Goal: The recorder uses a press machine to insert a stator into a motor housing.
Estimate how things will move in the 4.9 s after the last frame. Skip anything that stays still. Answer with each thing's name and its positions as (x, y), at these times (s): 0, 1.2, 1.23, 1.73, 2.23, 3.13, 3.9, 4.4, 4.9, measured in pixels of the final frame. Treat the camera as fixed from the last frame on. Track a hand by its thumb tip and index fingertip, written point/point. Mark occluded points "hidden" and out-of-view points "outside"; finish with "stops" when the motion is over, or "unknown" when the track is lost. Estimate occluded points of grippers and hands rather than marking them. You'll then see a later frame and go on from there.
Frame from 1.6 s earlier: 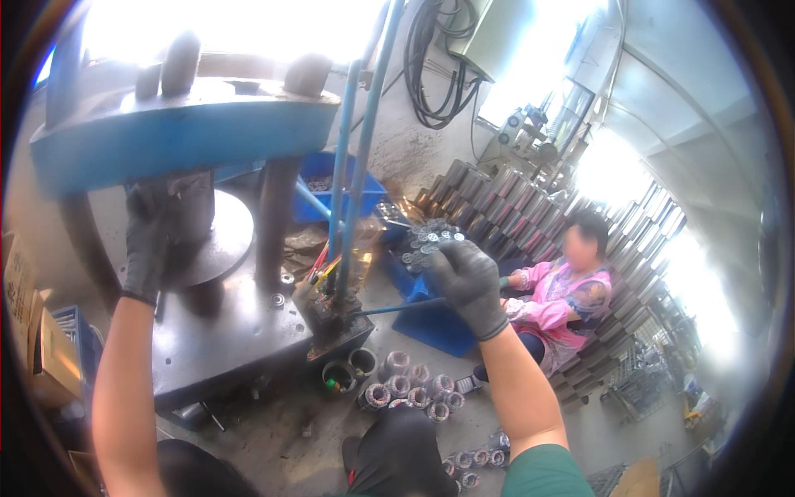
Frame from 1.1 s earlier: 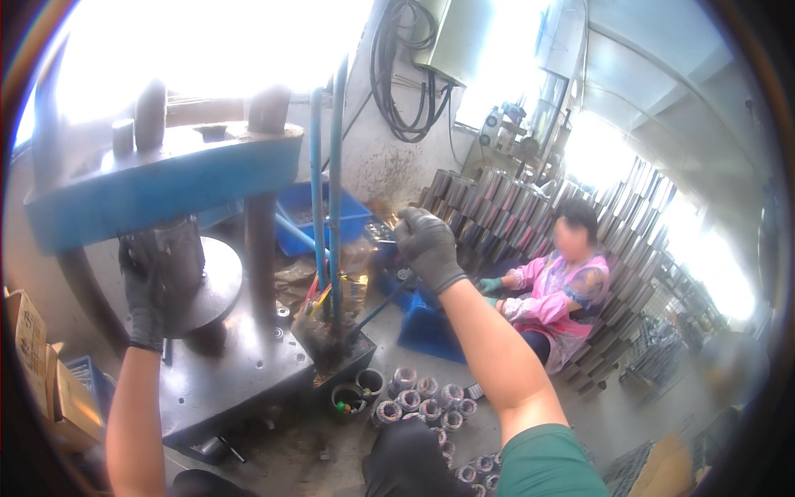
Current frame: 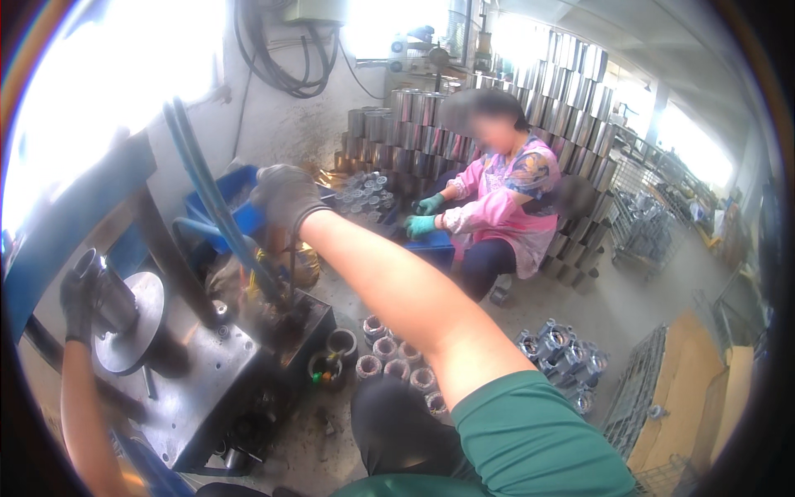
blue press lever with chrome knob: (293, 255) (285, 287) (284, 292) (283, 325) hidden hidden (328, 312) stops
steel pressing sleeve: (96, 273) (155, 362) (160, 367) (155, 401) (148, 416) (155, 411) stops
aluminum motor housing with stator: (113, 306) (113, 306) (113, 306) (113, 306) (113, 306) (116, 292) (407, 393) (542, 394) (554, 408)
left hand: (93, 262)/(90, 264) (133, 367)/(119, 332) (150, 382)/(134, 350) (152, 388)/(141, 388) (154, 396)/(142, 389) (253, 375)/(242, 368) (257, 424)/(252, 413) (257, 436)/(255, 427) (243, 441)/(243, 436)
right hand: (261, 188)/(266, 187) (275, 213)/(276, 201) (279, 224)/(279, 211) (285, 327)/(290, 310) (174, 339)/(168, 329) (129, 270)/(129, 278) (449, 395)/(427, 362) (543, 402)/(541, 397) (540, 414)/(544, 408)

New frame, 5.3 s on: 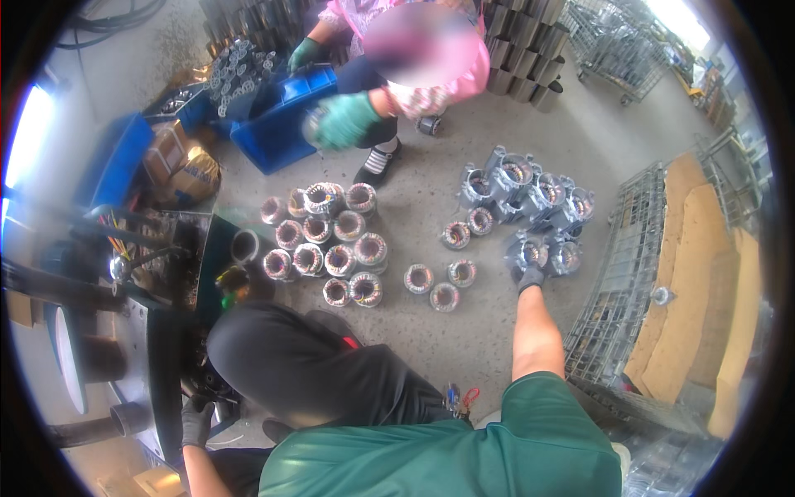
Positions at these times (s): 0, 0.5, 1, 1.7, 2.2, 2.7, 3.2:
copper-wound stator: (322, 199) (322, 199) (322, 199) (319, 197) (265, 238) (110, 402) (112, 413)
left hand: (207, 406)/(206, 402) (210, 410)/(208, 405) (215, 406)/(211, 399) (220, 401)/(213, 391) (188, 364)/(180, 352) (122, 383)/(128, 344) (126, 386)/(125, 353)
right hand: (524, 246)/(524, 251) (537, 246)/(527, 253) (445, 253)/(448, 245) (327, 208)/(331, 176) (284, 236)/(279, 213) (135, 388)/(103, 352) (155, 406)/(101, 379)

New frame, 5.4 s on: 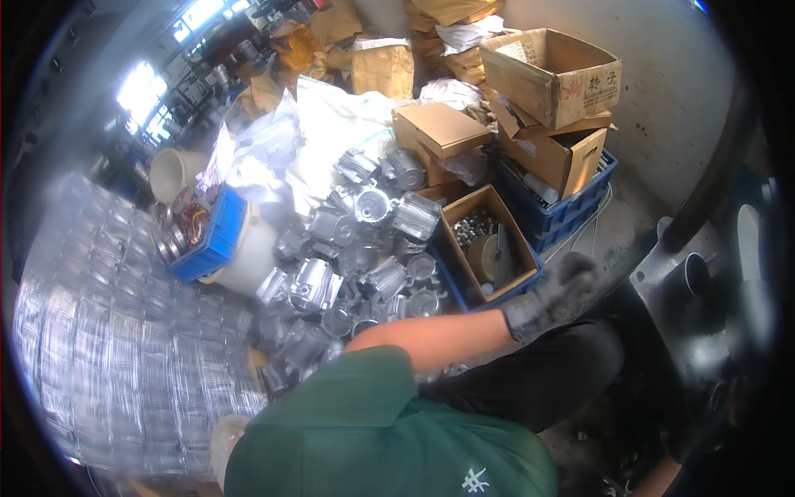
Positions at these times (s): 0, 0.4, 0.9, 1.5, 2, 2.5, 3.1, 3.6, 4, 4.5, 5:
copper-wound stator: hidden hidden hidden (701, 392) hidden hidden (726, 403) (722, 403) (721, 406) (722, 397) (723, 398)
aluminum motor housing: (333, 226) (344, 230) (336, 235) (608, 211) (722, 405) (718, 407) (711, 392) stops
left hand: (584, 271)/(587, 261) (345, 210)/(326, 204) (329, 227)/(324, 223) (505, 175)/(503, 149) (683, 388)/(703, 379) (683, 430)/(734, 355) (686, 428)/(726, 346) (702, 413)/(720, 364) (730, 375)/(725, 372) (691, 425)/(721, 364) (691, 425)/(714, 379)
right hand: (707, 392)/(720, 376) (705, 418)/(711, 410) unknown

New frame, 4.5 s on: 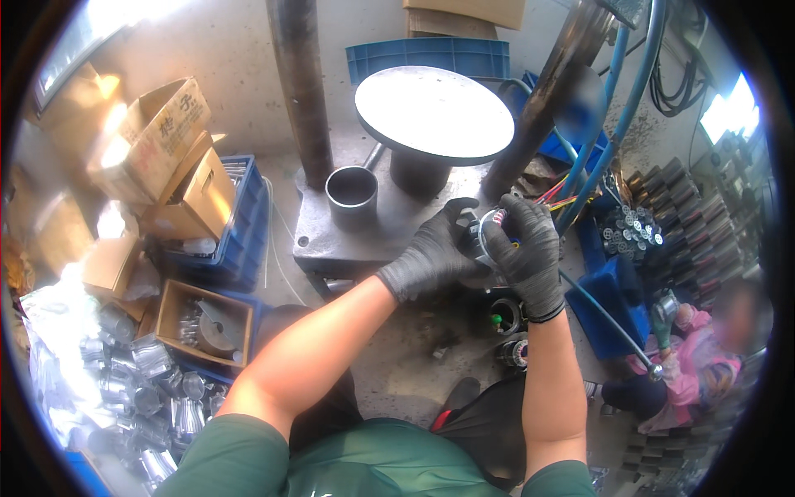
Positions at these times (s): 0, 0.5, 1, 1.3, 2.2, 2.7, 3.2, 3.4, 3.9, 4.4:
steel pressing sleeve: (352, 196) (352, 196) (352, 196) (352, 196) (342, 195) (438, 65) (463, 4) outside outside (458, 2)
copper-wound stator: (499, 230) (503, 228) (524, 161) (476, 23) (472, 21) (472, 21) hidden hidden hidden hidden
aluminum motor housing: (481, 241) (483, 242) (577, 197) (575, 70) (584, 75) stops
left hand: (496, 276)/(474, 205) (499, 273)/(480, 220) (497, 221)/(430, 137) (471, 66)/(415, 28) (346, 185)/(326, 172) (423, 104)/(363, 41) outside (416, 16)/outside (466, 23)/outside (471, 28)/(412, 6)
right hand: (489, 229)/(507, 200) (494, 233)/(504, 201) (586, 232)/(573, 216) (551, 228)/(543, 214) (526, 237)/(522, 223) (518, 244)/(519, 229) (507, 253)/(513, 236) (492, 248)/(495, 228) (498, 257)/(502, 236) (513, 263)/(517, 241)

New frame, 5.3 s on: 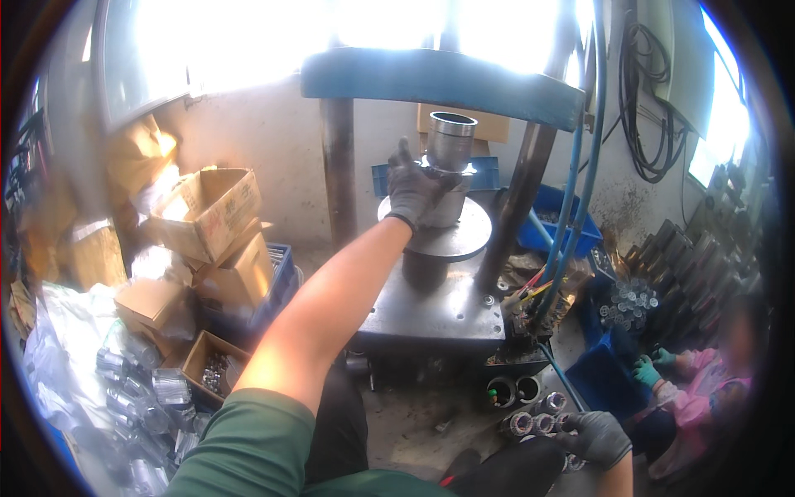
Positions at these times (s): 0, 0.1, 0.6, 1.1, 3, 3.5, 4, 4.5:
left hand: (451, 180)/(398, 138) (454, 187)/(397, 151) (451, 184)/(415, 162) (451, 183)/(413, 164) (457, 186)/(417, 168) (459, 186)/(420, 167) (460, 187)/(417, 168) (458, 186)/(413, 168)
right hand: (559, 438)/(561, 428) (560, 441)/(563, 430) (568, 435)/(576, 436) (573, 432)/(576, 429) (580, 439)/(576, 435) (581, 438)/(579, 436) (585, 433)/(578, 431) (587, 432)/(577, 432)

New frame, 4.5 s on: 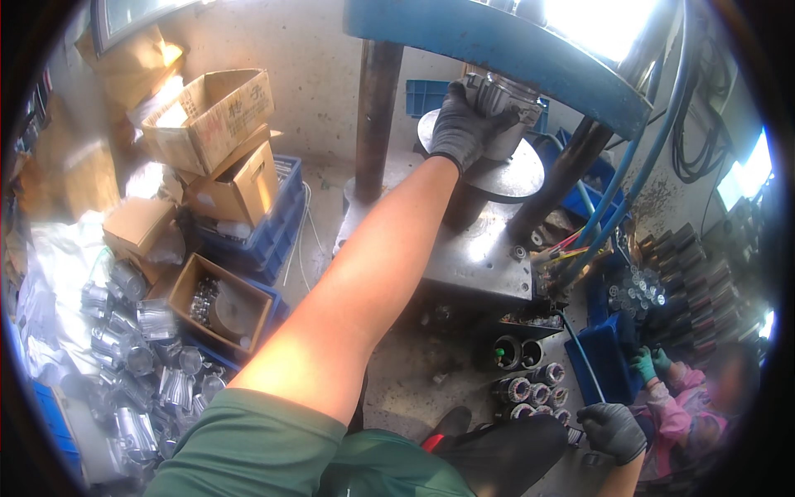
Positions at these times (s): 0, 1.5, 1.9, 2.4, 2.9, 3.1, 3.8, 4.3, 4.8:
blue press lever with chrome knob: (585, 363) (586, 361) (586, 358) (590, 341) (614, 295) stops
steel pressing sleeve: (518, 84) (518, 84) (518, 84) (518, 84) (518, 84) (518, 84) (528, 87) (523, 87) (509, 64)
aluminum motor housing: (501, 121) (500, 119) (500, 120) (480, 111) (491, 120) (491, 119) (497, 126) stops
left hand: (517, 120)/(463, 89) (515, 118)/(468, 88) (516, 119)/(469, 92) (500, 120)/(459, 91) (507, 116)/(464, 94) (500, 115)/(461, 86) (512, 111)/(510, 86) (514, 94)/(496, 94) (509, 50)/(494, 48)
right hand: (589, 421)/(580, 419) (589, 419)/(584, 412) (590, 419)/(584, 411) (629, 372)/(630, 359) (670, 230)/(670, 226) (664, 225)/(678, 209) (660, 234)/(668, 223) (656, 236)/(662, 231) (656, 237)/(662, 236)

